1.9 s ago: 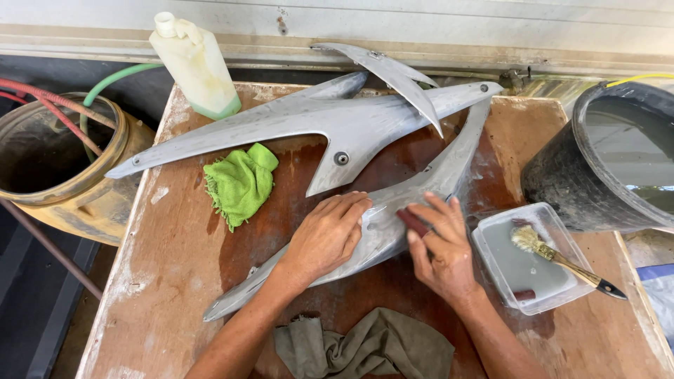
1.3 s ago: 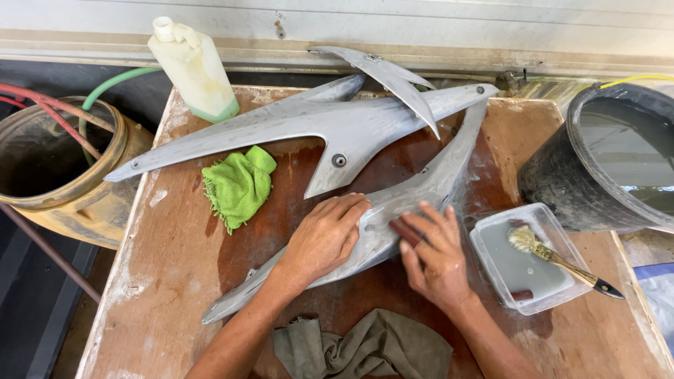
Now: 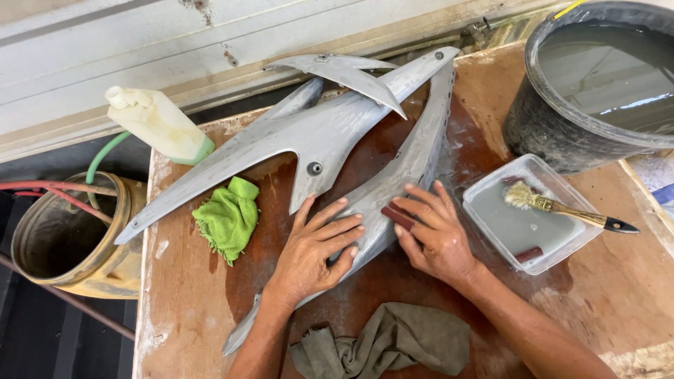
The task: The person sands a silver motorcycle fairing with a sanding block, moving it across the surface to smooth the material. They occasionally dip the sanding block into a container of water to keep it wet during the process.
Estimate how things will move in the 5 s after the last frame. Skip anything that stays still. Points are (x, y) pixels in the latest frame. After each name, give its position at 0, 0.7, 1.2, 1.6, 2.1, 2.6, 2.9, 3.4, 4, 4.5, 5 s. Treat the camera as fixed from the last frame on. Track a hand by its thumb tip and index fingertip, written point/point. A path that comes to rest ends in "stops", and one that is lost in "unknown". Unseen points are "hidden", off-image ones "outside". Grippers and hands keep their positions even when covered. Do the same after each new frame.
dark red sanding block: (399, 217) (404, 213) (402, 216) (407, 212) (396, 235) (390, 243) (411, 212) (406, 217) (393, 231) (394, 228) (398, 221)
right hand: (396, 224)/(393, 219) (400, 219)/(402, 219) (398, 223)/(402, 226) (403, 219)/(405, 219) (391, 239)/(386, 227) (385, 249)/(379, 236) (405, 219)/(402, 207) (402, 226)/(399, 212) (391, 238)/(385, 225) (390, 235)/(387, 227) (393, 229)/(393, 223)

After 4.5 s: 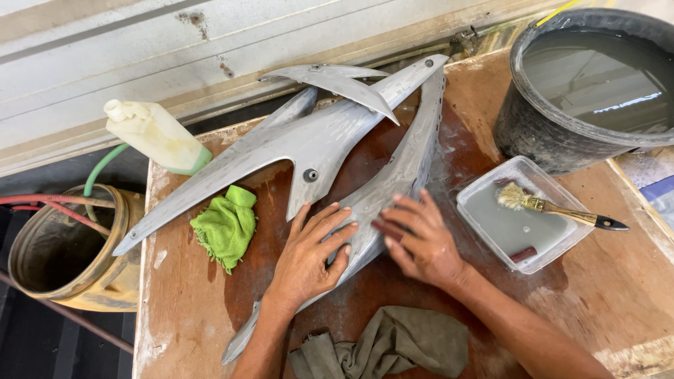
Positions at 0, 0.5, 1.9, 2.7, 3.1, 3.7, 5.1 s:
dark red sanding block: (389, 230) (392, 223) (386, 219) (393, 203) (392, 200) (383, 204) (380, 234)
right hand: (385, 237)/(382, 229) (387, 230)/(387, 225) (382, 226)/(384, 226) (388, 211)/(398, 217) (388, 208)/(395, 211) (383, 216)/(381, 212) (377, 244)/(377, 242)

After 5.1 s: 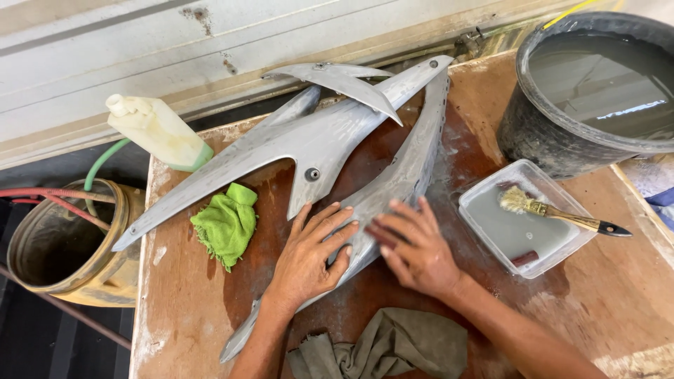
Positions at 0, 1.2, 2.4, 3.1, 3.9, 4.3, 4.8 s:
dark red sanding block: (382, 236) (407, 208) (397, 215) (396, 218) (398, 217) (393, 225) (395, 228)
right hand: (379, 245)/(380, 243) (405, 217)/(400, 208) (393, 223)/(398, 227) (391, 226)/(391, 223) (395, 223)/(394, 219) (388, 230)/(387, 223) (392, 236)/(390, 230)

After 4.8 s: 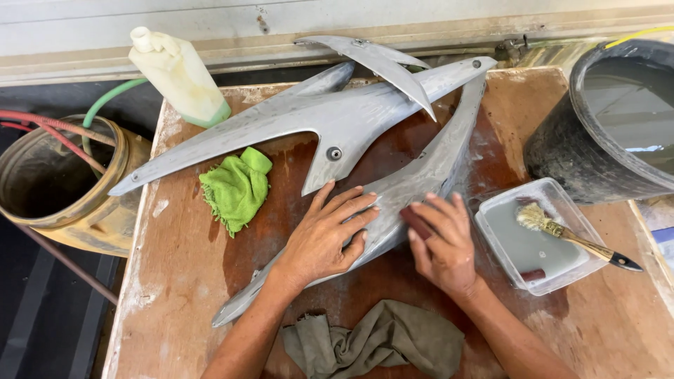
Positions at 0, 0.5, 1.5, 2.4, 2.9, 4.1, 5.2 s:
dark red sanding block: (416, 221) (411, 231) (403, 229) (412, 217) (430, 209) (437, 204) (404, 209)
left hand: (361, 232)/(378, 211) (360, 232)/(376, 211) (358, 233)/(373, 212) (355, 216)/(333, 184) (358, 221)/(337, 198) (368, 234)/(355, 191) (363, 243)/(349, 192)
right hand: (411, 228)/(411, 222) (404, 235)/(404, 225) (400, 235)/(396, 226) (407, 223)/(407, 225) (424, 215)/(422, 216) (432, 209)/(428, 216) (401, 227)/(397, 201)

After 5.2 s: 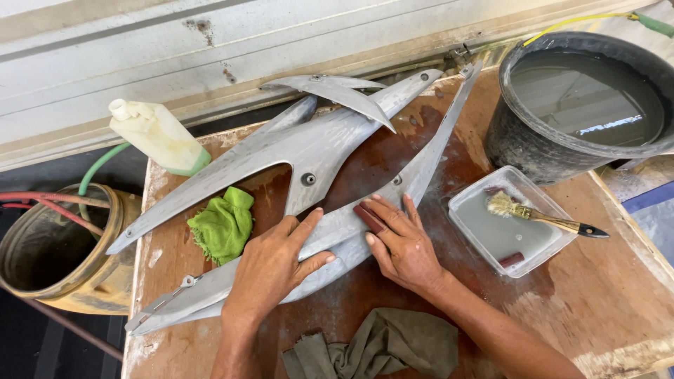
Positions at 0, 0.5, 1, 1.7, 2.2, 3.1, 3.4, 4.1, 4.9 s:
dark red sanding block: (370, 219) (368, 220) (371, 218) (398, 199) (394, 198) (366, 223) (359, 227) (367, 222) (370, 219)
left hand: (333, 257)/(315, 212) (333, 253)/(318, 213) (333, 256)/(321, 216) (332, 255)/(319, 215) (333, 257)/(321, 215) (337, 257)/(324, 217) stops
right hand: (370, 236)/(362, 213) (366, 237)/(360, 217) (373, 234)/(364, 212) (400, 212)/(400, 225) (393, 213)/(388, 200) (368, 236)/(360, 228) (360, 245)/(353, 230) (366, 238)/(362, 232) (371, 234)/(372, 238)

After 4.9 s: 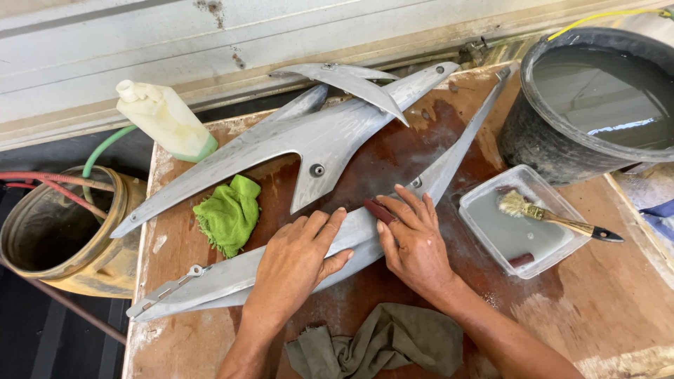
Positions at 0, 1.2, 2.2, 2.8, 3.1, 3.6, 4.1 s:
long curved silver motorcycle fairing: (358, 228) (362, 223) (356, 215) (364, 221) stops
dark red sanding block: (380, 212) (396, 208) (368, 230) (394, 215) (379, 225) (399, 213) (384, 220)
right hand: (381, 228)/(382, 232) (394, 220)/(389, 212) (370, 244)/(365, 236) (396, 226)/(388, 215) (378, 236)/(374, 230) (397, 226)/(393, 230) (384, 231)/(378, 230)

